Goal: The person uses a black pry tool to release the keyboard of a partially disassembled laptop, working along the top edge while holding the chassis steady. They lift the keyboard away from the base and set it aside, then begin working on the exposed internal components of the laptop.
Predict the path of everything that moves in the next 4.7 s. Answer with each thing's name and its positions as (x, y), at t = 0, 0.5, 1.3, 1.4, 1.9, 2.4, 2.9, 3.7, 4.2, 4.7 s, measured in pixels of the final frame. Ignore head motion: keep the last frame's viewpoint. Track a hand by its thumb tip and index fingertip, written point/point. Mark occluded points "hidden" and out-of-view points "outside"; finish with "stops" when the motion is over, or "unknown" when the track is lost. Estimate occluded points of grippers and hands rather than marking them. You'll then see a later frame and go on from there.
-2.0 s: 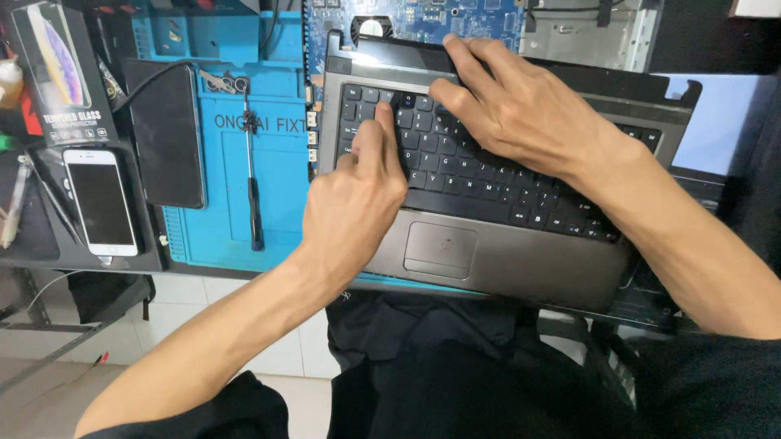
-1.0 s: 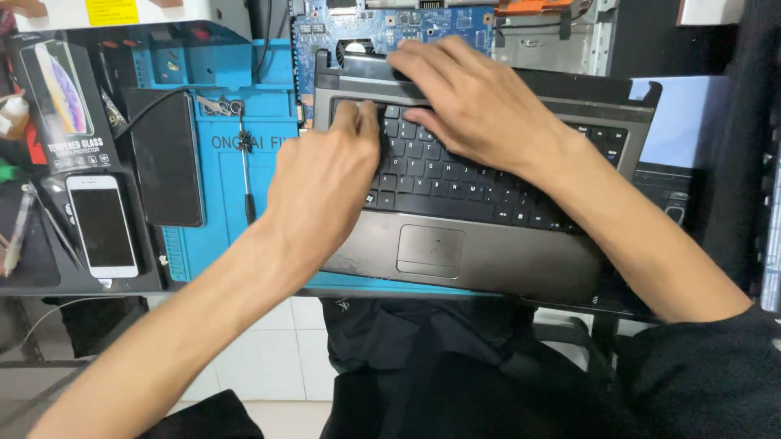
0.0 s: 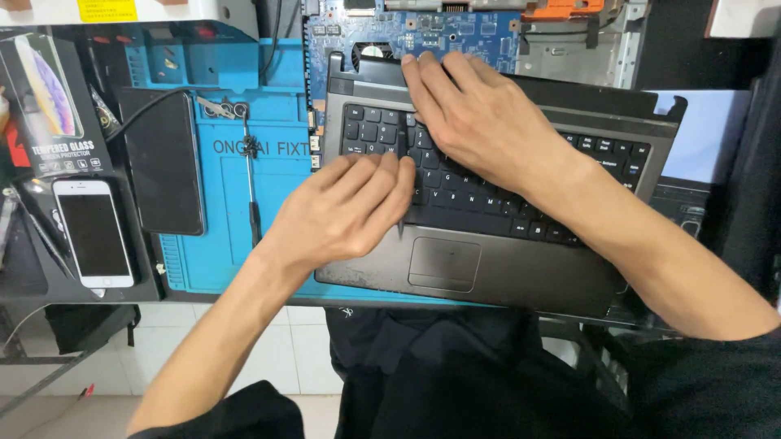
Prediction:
black pry tool: (402, 171) (378, 106) (353, 165) (363, 174) (313, 145) (365, 180) (363, 174) (342, 63) (334, 67) (358, 46)
left hand: (385, 186)/(404, 161) (392, 117)/(388, 108) (356, 164)/(355, 147) (348, 175)/(360, 157) (334, 146)/(333, 130) (353, 184)/(367, 160) (349, 172)/(367, 144) (353, 86)/(321, 104) (347, 75)/(344, 82) (362, 32)/(347, 51)
right hand: (444, 112)/(416, 54) (425, 117)/(419, 51) (423, 114)/(419, 55) (422, 115)/(418, 54) (416, 117)/(414, 57) (398, 118)/(411, 61) (399, 117)/(415, 64) (391, 136)/(393, 107) (394, 133)/(387, 108) (392, 134)/(396, 108)

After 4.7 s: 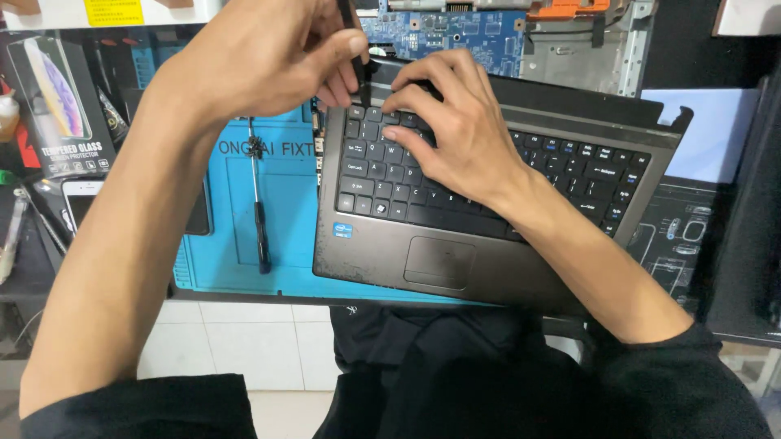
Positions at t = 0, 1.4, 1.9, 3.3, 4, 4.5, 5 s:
black pry tool: (355, 49) (327, 167) (274, 112) (276, 103) (286, 85) (289, 152) (352, 177)
left hand: (358, 36)/(345, 54) (339, 147)/(332, 139) (278, 101)/(300, 106) (301, 101)/(317, 101) (314, 95)/(325, 93) (305, 147)/(314, 124) (337, 170)/(357, 147)
right hand: (390, 137)/(394, 110) (389, 136)/(384, 113) (391, 138)/(392, 69) (393, 119)/(383, 67) (390, 121)/(382, 64) (392, 122)/(388, 59) (398, 122)/(390, 54)

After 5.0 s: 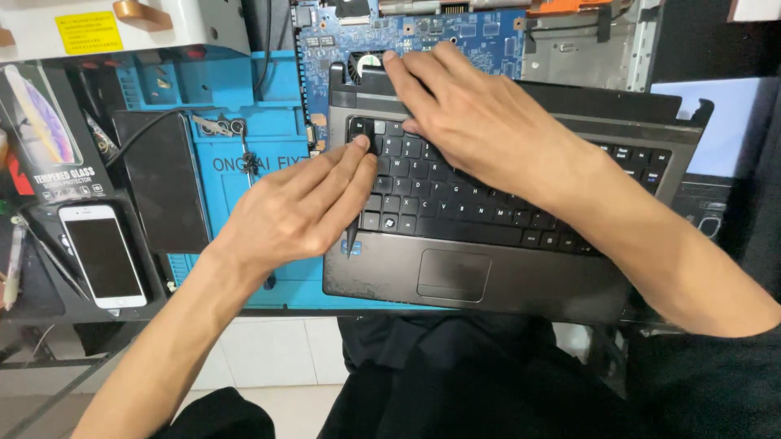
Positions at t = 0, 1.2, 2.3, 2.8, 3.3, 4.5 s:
black pry tool: (360, 189) (342, 183) (358, 190) (318, 172) (356, 193) (379, 196)
left hand: (344, 182)/(363, 157) (344, 167)/(353, 146) (356, 171)/(366, 153) (331, 164)/(347, 142) (356, 169)/(360, 155) (366, 170)/(380, 154)
right hand: (406, 127)/(394, 55) (443, 119)/(401, 63) (414, 121)/(396, 64) (433, 118)/(397, 55) (420, 126)/(397, 67) (435, 122)/(401, 71)

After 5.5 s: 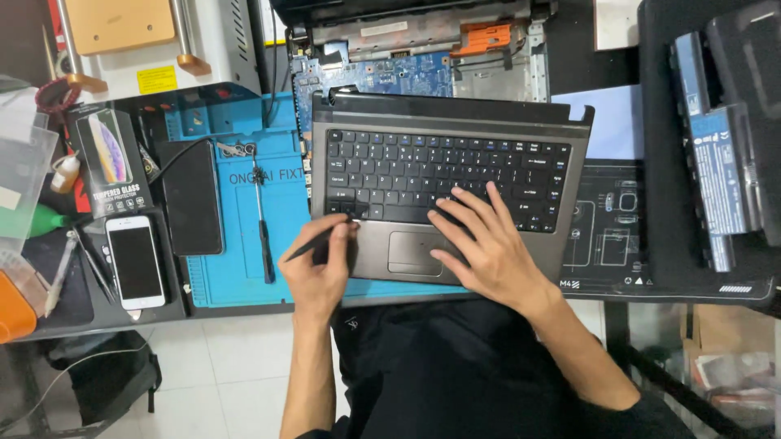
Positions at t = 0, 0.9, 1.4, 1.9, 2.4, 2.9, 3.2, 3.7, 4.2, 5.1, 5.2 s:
gray laptop top case with black keyboard: (445, 189) (430, 196) (427, 192) (434, 188) (433, 184) (432, 179) (427, 174) (437, 181) (444, 189) stops
black pry tool: (320, 239) (403, 179) (370, 146) (379, 136) (383, 174) (317, 189) (312, 185) (312, 191) (315, 185) (320, 193) (314, 190)
left hand: (341, 225)/(341, 218) (414, 179)/(412, 157) (396, 143)/(395, 134) (403, 133)/(402, 131) (397, 171)/(401, 150) (333, 177)/(326, 158) (329, 176)/(324, 157) (329, 179)/(322, 161) (331, 173)/(325, 158) (328, 181)/(321, 162) (322, 177)/(316, 161)
right hand: (436, 255)/(433, 217) (447, 149)/(448, 103) (446, 144)/(449, 99) (465, 126)/(452, 95) (464, 132)/(455, 101) (433, 141)/(425, 94) (365, 142)/(359, 92) (358, 150)/(357, 105) (356, 147)/(359, 106) (350, 150)/(358, 103) (349, 150)/(359, 105)

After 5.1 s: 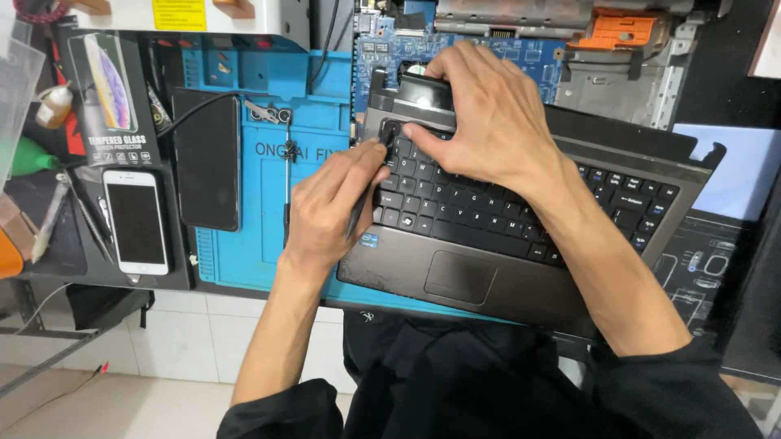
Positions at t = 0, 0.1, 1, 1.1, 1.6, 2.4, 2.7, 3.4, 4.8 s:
black pry tool: (370, 185) (363, 179) (319, 124) (317, 117) (318, 123) (323, 117) (323, 119) (369, 186) (313, 156)
left hand: (381, 169)/(380, 148) (375, 163)/(373, 145) (341, 113)/(357, 124) (343, 109)/(360, 122) (336, 113)/(358, 125) (339, 105)/(364, 123) (336, 106)/(361, 125) (380, 172)/(385, 147) (320, 144)/(336, 147)
right hand: (411, 132)/(438, 76) (411, 131)/(439, 78) (413, 133)/(438, 78) (412, 133)/(437, 78) (418, 118)/(438, 74) (418, 119)/(440, 74) (416, 123)/(440, 80) (414, 118)/(438, 78) (393, 138)/(445, 101)

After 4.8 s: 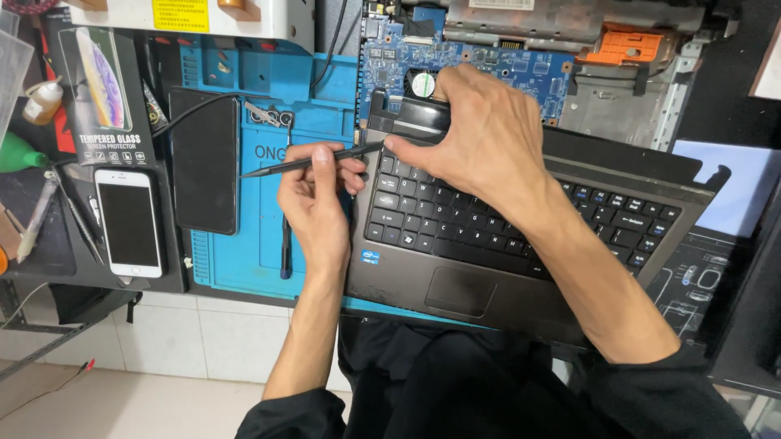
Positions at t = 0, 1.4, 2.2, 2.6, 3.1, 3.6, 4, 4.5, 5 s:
black pry tool: (314, 161) (309, 160) (332, 148) (330, 148) (331, 149) (327, 152) (334, 151) (327, 161) (422, 186)
left hand: (321, 149)/(337, 151) (312, 150)/(328, 146) (385, 143)/(351, 164) (375, 143)/(350, 163) (386, 147)/(348, 164) (385, 149)/(349, 163) (407, 156)/(357, 163) (406, 159)/(367, 157) (462, 206)/(443, 199)
right hand: (395, 145)/(449, 109) (394, 144)/(438, 101) (431, 122)/(445, 104) (435, 117)/(444, 101) (435, 118)/(445, 102) (477, 131)/(488, 97) (536, 193)/(601, 139) (543, 180)/(596, 132) (546, 170)/(597, 131)

